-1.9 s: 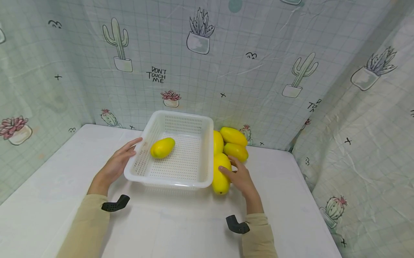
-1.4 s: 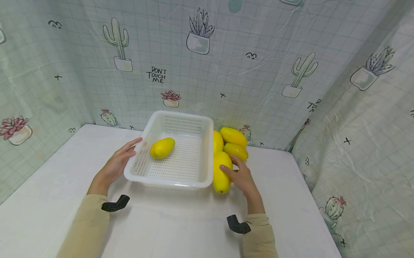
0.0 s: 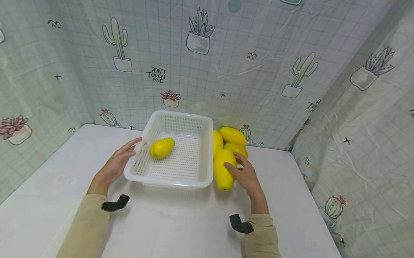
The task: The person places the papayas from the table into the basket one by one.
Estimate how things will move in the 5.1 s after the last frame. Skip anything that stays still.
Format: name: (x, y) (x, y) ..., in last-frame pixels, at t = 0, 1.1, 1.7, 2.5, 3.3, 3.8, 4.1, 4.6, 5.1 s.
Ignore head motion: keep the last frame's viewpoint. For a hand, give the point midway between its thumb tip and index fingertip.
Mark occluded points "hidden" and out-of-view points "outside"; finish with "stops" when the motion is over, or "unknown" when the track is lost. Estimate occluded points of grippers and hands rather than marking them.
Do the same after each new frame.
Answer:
large yellow papaya: (224, 169) (225, 167) (225, 164) (224, 163) (222, 160) (222, 162) stops

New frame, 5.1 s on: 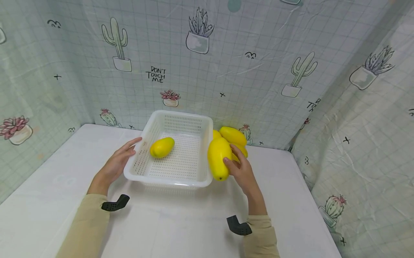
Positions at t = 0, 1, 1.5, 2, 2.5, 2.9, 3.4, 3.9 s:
large yellow papaya: (219, 158) (216, 158) (213, 158) (211, 158) (210, 157) (209, 157) (177, 168) (177, 168)
right hand: (225, 152) (221, 152) (218, 151) (216, 151) (216, 150) (215, 150) (215, 152) (218, 151)

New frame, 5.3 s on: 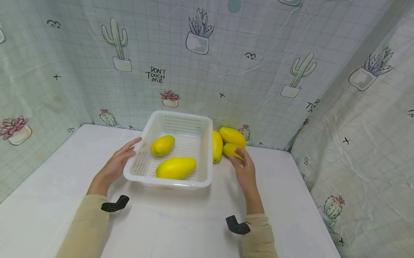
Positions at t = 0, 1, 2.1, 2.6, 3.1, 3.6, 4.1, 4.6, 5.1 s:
right hand: (232, 152) (233, 152) (237, 151) (238, 152) stops

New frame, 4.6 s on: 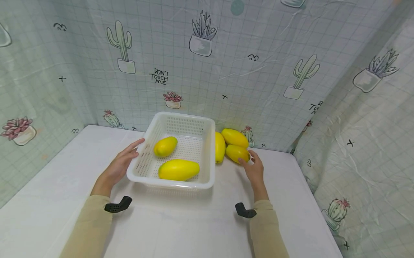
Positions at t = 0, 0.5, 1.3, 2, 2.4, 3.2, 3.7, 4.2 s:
right hand: (243, 155) (243, 155) (239, 156) (234, 155) (233, 155) (234, 154) stops

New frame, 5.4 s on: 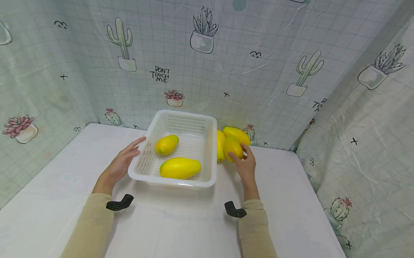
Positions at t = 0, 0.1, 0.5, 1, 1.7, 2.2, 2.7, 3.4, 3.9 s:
small yellow papaya: (234, 149) (233, 148) (232, 147) (231, 147) (228, 145) (226, 145) (224, 144) (222, 144) (220, 143)
right hand: (235, 147) (234, 147) (234, 146) (233, 145) (230, 144) (229, 143) (227, 143) stops

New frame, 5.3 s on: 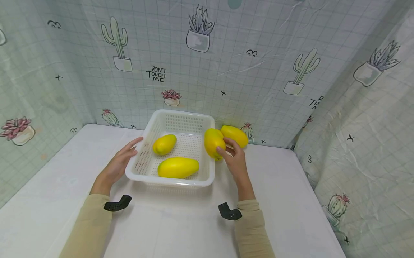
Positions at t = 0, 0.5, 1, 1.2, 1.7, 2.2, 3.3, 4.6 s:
small yellow papaya: (214, 143) (213, 144) (211, 144) (210, 144) (208, 145) (207, 145) (201, 148) (188, 143)
right hand: (219, 143) (218, 143) (216, 143) (215, 143) (213, 144) (212, 144) (204, 147) (208, 147)

